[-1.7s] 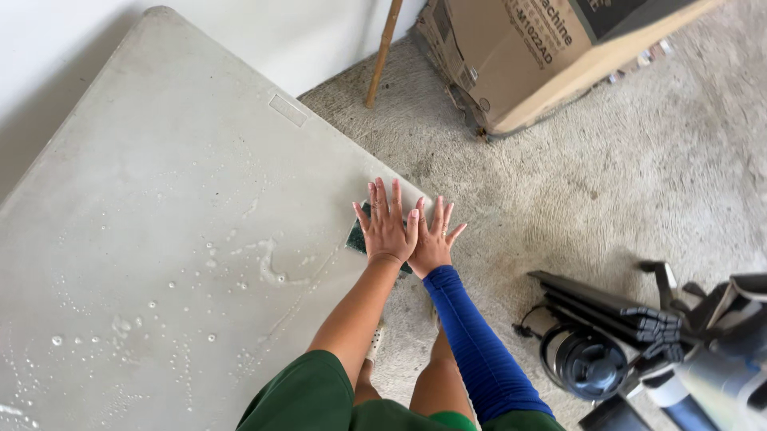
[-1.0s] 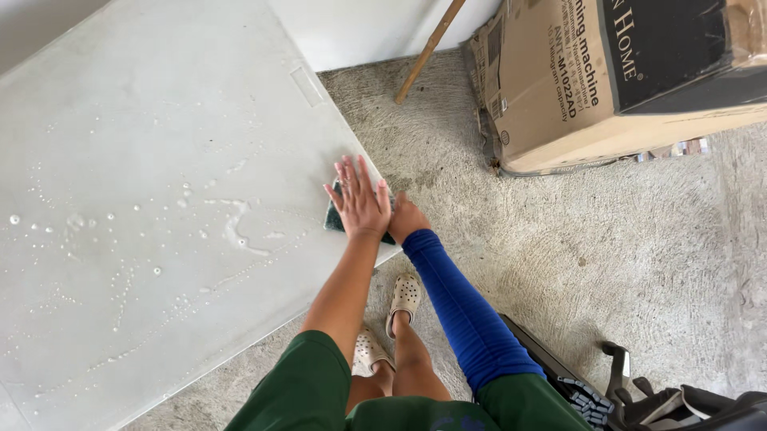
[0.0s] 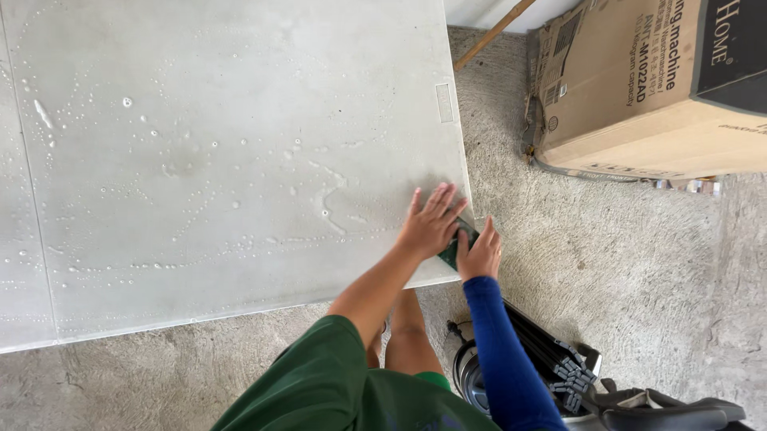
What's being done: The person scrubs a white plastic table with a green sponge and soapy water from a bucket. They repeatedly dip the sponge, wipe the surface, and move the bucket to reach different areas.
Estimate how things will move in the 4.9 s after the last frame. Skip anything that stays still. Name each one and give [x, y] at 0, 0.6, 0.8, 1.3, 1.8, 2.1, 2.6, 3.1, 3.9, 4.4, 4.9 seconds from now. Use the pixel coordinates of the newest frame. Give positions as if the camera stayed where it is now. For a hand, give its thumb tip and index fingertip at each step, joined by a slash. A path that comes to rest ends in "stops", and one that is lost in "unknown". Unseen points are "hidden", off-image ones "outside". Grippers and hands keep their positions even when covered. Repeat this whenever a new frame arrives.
green scouring sponge: [453, 239] [433, 202] [433, 172] [415, 100] [405, 37] [397, 29] [369, 3] [332, 4] [392, 31] [273, 47] [233, 53]
left hand: [461, 219]/[464, 191] [436, 192]/[426, 163] [433, 160]/[419, 132] [414, 86]/[395, 62] [401, 17]/outside [391, 17]/outside outside outside [385, 36]/[354, 40] [270, 45]/[243, 53] [238, 50]/[208, 64]
right hand: [462, 231]/[485, 215] [443, 183]/[449, 154] [436, 147]/[438, 116] [413, 75]/[410, 42] [400, 14]/outside [389, 12]/outside outside outside [382, 32]/[351, 27] [270, 43]/[238, 43] [231, 44]/[198, 45]

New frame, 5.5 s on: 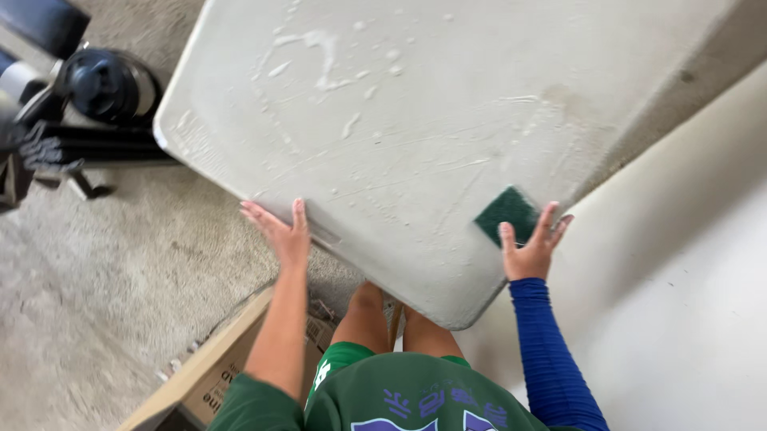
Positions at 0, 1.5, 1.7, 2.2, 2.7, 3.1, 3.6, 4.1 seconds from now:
green scouring sponge: [508, 218] [391, 222] [425, 201] [506, 110] [574, 30] outside outside outside
white plastic folding table: [419, 108] outside stops
left hand: [301, 201]/[247, 206] [410, 225]/[411, 188] [446, 181]/[445, 144] [523, 80]/[523, 40] outside outside outside outside
right hand: [504, 226]/[558, 204] [396, 225]/[410, 196] [444, 187]/[466, 161] [531, 89]/[551, 54] [602, 9]/outside outside outside outside

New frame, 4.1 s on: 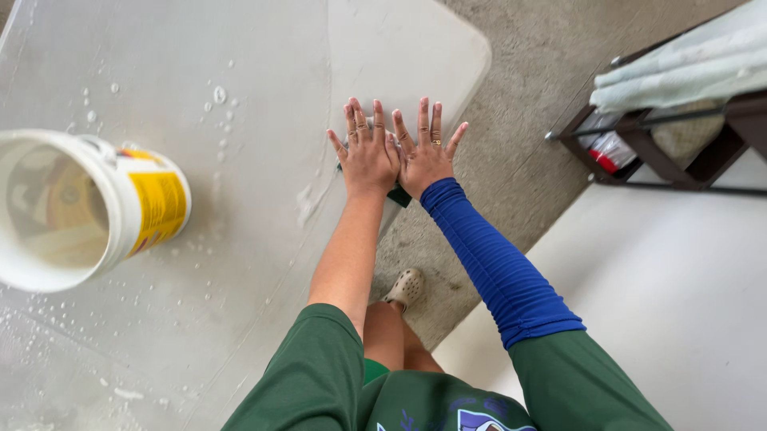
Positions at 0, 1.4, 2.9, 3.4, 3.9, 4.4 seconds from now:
green scouring sponge: [381, 168] [423, 128] outside outside outside outside
left hand: [387, 136]/[374, 102] [424, 126]/[385, 117] outside outside outside outside
right hand: [397, 145]/[396, 112] [431, 122]/[417, 87] outside outside outside outside

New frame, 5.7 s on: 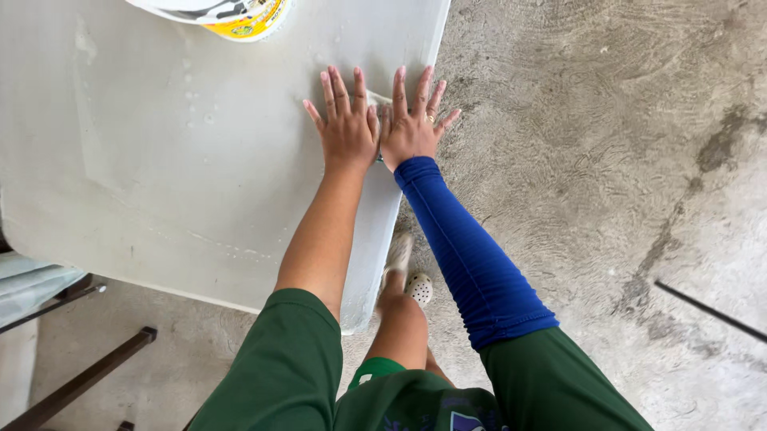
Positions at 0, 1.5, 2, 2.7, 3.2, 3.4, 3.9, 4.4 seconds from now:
green scouring sponge: [378, 132] outside outside outside outside outside outside outside
left hand: [371, 107]/[354, 68] outside outside outside outside outside outside outside
right hand: [381, 108]/[402, 70] outside outside outside outside outside outside outside

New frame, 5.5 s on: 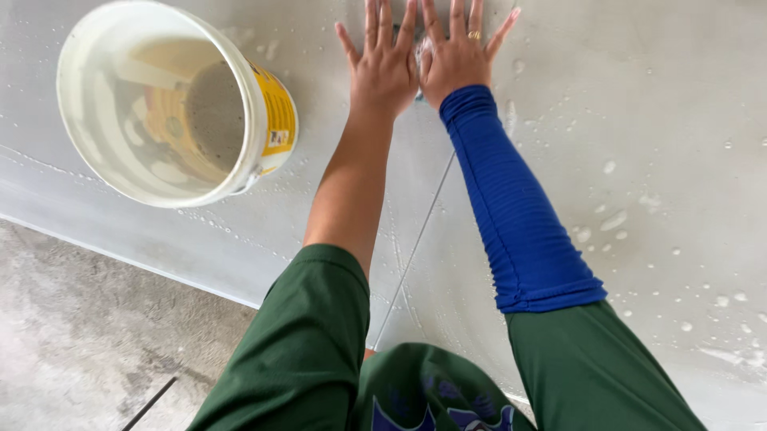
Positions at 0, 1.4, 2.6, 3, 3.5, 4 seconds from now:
green scouring sponge: [416, 66] [376, 280] [206, 245] [139, 217] [50, 184] [47, 156]
left hand: [413, 47]/outside [369, 271]/[345, 244] [156, 208]/[110, 203] [88, 184]/[42, 177] outside [21, 99]/outside
right hand: [426, 47]/outside [376, 261]/[357, 235] [216, 222]/[165, 206] [148, 202]/[89, 184] [54, 168]/outside [57, 142]/[54, 107]

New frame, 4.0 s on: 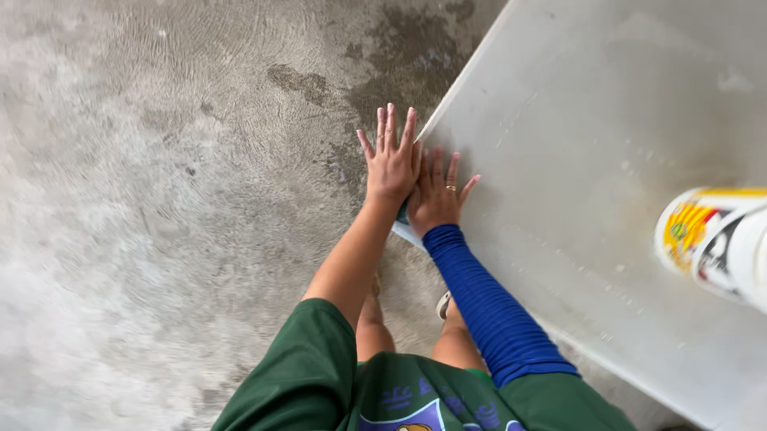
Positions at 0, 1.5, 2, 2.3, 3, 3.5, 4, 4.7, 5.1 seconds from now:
green scouring sponge: [407, 196] [564, 49] [502, 177] [467, 251] [513, 192] [607, 74] [573, 140] [515, 272] [595, 196]
white bucket with yellow label: [717, 245] [717, 245] [717, 245] [717, 245] [717, 245] [717, 245] [717, 245] [717, 245] outside
left hand: [418, 147]/[410, 113] [625, 16]/outside [537, 143]/[546, 107] [489, 225]/[497, 191] [540, 171]/[551, 137] [633, 52]/[652, 19] [600, 118]/[618, 84] [550, 272]/[550, 230] [631, 197]/[636, 151]
right hand: [416, 185]/[426, 155] [600, 44]/[627, 14] [515, 172]/[536, 145] [477, 246]/[500, 227] [533, 174]/[556, 156] [640, 55]/[660, 41] [586, 127]/[616, 109] [579, 283]/[610, 266] [709, 273]/[733, 282]

